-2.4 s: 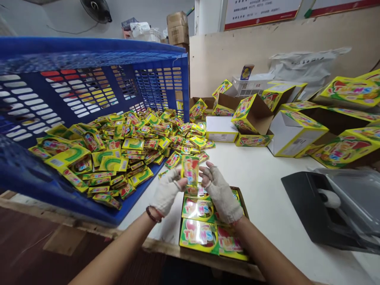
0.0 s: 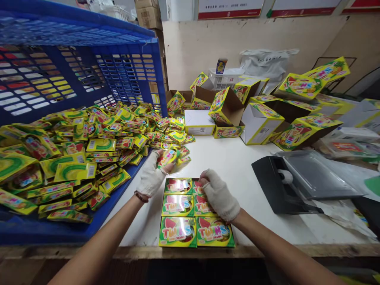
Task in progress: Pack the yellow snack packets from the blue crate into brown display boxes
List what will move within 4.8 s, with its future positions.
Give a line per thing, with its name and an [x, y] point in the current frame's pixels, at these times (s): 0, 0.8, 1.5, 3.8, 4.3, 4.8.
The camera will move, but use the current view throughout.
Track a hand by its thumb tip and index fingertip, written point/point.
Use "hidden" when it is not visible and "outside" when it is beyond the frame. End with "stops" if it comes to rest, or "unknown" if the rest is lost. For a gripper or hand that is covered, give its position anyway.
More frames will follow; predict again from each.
yellow snack packet: [169, 158] [220, 168] [204, 183] hidden [207, 187] [207, 187]
yellow snack packet: hidden [183, 159] [186, 183] hidden [179, 188] [179, 188]
clear plastic box lid: hidden hidden hidden hidden [179, 212] [194, 210]
left hand: [170, 162]/[163, 150] [191, 170]/[181, 148] [198, 192]/[198, 178] unknown
right hand: [202, 178]/[199, 179] [225, 158]/[224, 158] [207, 178]/[201, 179] unknown

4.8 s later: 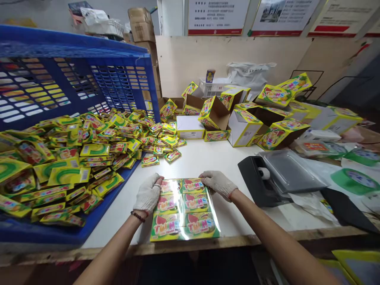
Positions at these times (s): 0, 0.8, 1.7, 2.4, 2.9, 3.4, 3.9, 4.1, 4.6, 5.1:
filled yellow display box: [185, 211] [186, 209] [188, 205] [188, 206] [189, 205] [189, 204] [204, 184] stops
clear plastic box lid: [185, 208] [184, 209] [182, 203] [184, 205] [185, 206] [186, 203] [201, 182] stops
left hand: [162, 178]/[164, 181] [208, 202]/[211, 185] [212, 215]/[210, 187] [213, 218]/[212, 188] [209, 201]/[213, 188] [171, 244]/[187, 234] [200, 210]/[206, 211] [196, 208]/[201, 211] [192, 209]/[197, 212] [196, 214]/[203, 206]
right hand: [202, 179]/[198, 181] [216, 222]/[213, 203] [287, 190]/[288, 197] [253, 210]/[259, 220] [213, 203]/[218, 207] [239, 207]/[240, 208] [281, 191]/[282, 195] [295, 198]/[296, 204] [278, 209]/[280, 220] [204, 210]/[207, 221]

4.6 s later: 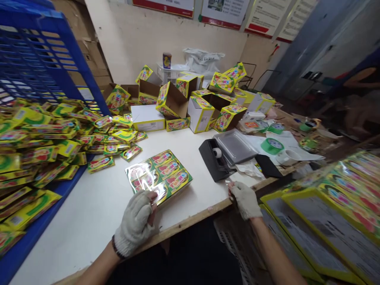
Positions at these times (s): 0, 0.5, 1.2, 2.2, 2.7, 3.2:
filled yellow display box: [159, 177] [159, 177] [159, 175] [166, 173] stops
clear plastic box lid: [159, 175] [159, 176] [159, 172] [166, 170] stops
left hand: [152, 206]/[157, 209] [156, 210]/[162, 200] [135, 174]/[137, 171] [155, 205]/[163, 197] [157, 203]/[163, 200] [156, 201]/[160, 203]
right hand: [226, 182]/[229, 190] [165, 203]/[169, 213] [179, 167]/[182, 168] [229, 161]/[228, 165] [233, 176]/[233, 181] [173, 198]/[176, 208]

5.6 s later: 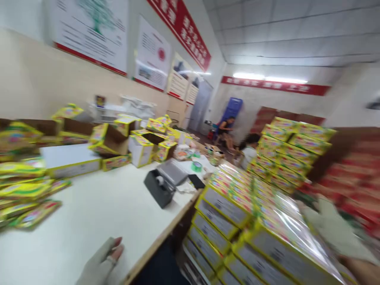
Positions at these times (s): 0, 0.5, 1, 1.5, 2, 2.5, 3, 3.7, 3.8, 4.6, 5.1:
open brown-lined display box: [166, 150] [155, 154] [127, 159] [99, 251] [105, 245] [111, 239] [117, 232] stops

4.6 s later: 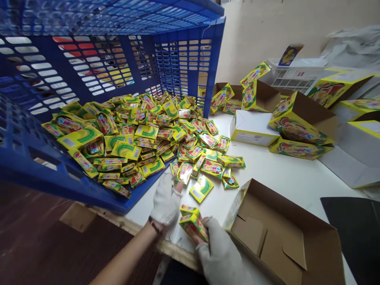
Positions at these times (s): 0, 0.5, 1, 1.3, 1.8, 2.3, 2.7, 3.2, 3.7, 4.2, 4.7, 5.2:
open brown-lined display box: [284, 237] [284, 237] [284, 237] [284, 237] [284, 237] [284, 237] [284, 237] [284, 237] [283, 240] [287, 244] [289, 249] [285, 246]
stack of yellow snack packets: [194, 226] [194, 213] [184, 233] [183, 224] [186, 229] [181, 215] [179, 220] [182, 218] [279, 229] [265, 259] [255, 245] [256, 232]
left hand: [184, 183]/[182, 183] [184, 199]/[188, 205] [178, 184]/[176, 171] [176, 199]/[175, 202] [207, 192]/[202, 177] [163, 191]/[178, 182] [171, 199]/[177, 188] [172, 201]/[179, 190] [232, 214]/[231, 200] [232, 256]/[226, 225] stops
right hand: [199, 233]/[197, 222] [197, 218]/[196, 210] [196, 245]/[188, 218] [191, 239]/[186, 216] [195, 240]/[197, 212] [186, 228]/[191, 205] [191, 247]/[196, 201] [190, 233]/[186, 203] [277, 228]/[264, 214] [266, 262]/[264, 260] [250, 223]/[250, 223] [256, 205]/[248, 203]

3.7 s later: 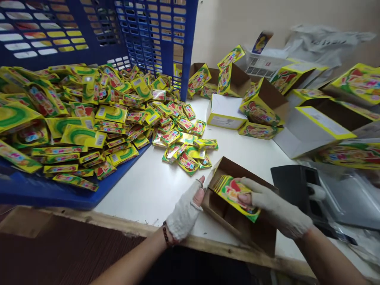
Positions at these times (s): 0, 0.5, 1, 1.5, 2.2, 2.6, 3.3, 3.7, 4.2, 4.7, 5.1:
open brown-lined display box: [240, 204] [239, 208] [241, 212] [240, 211] [239, 209] [237, 216] stops
stack of yellow snack packets: [237, 196] [229, 222] [222, 212] [222, 202] [217, 213] stops
yellow snack packet: hidden hidden hidden hidden hidden [190, 162] [219, 174] [206, 199] [209, 202] stops
yellow snack packet: hidden hidden hidden hidden hidden [176, 151] [193, 165] [190, 170] [209, 185] hidden hidden
yellow snack packet: hidden hidden hidden hidden hidden hidden hidden hidden [190, 165] [220, 176] [215, 183]
left hand: [202, 191]/[203, 179] [202, 225]/[198, 201] [203, 226]/[199, 200] [202, 228]/[198, 199] [198, 225]/[199, 197] [188, 184]/[184, 166] [198, 176]/[195, 174] [185, 173]/[196, 165] [178, 170]/[184, 163] [209, 189]/[211, 170] [232, 267]/[220, 222]
right hand: [238, 196]/[230, 186] [229, 224]/[227, 222] [219, 196]/[219, 196] [224, 181]/[218, 180] [226, 191]/[225, 197] [220, 204]/[222, 212] [224, 179]/[217, 172] [211, 196]/[211, 198] [217, 177]/[213, 179] [229, 175]/[234, 167] [225, 181]/[227, 178]

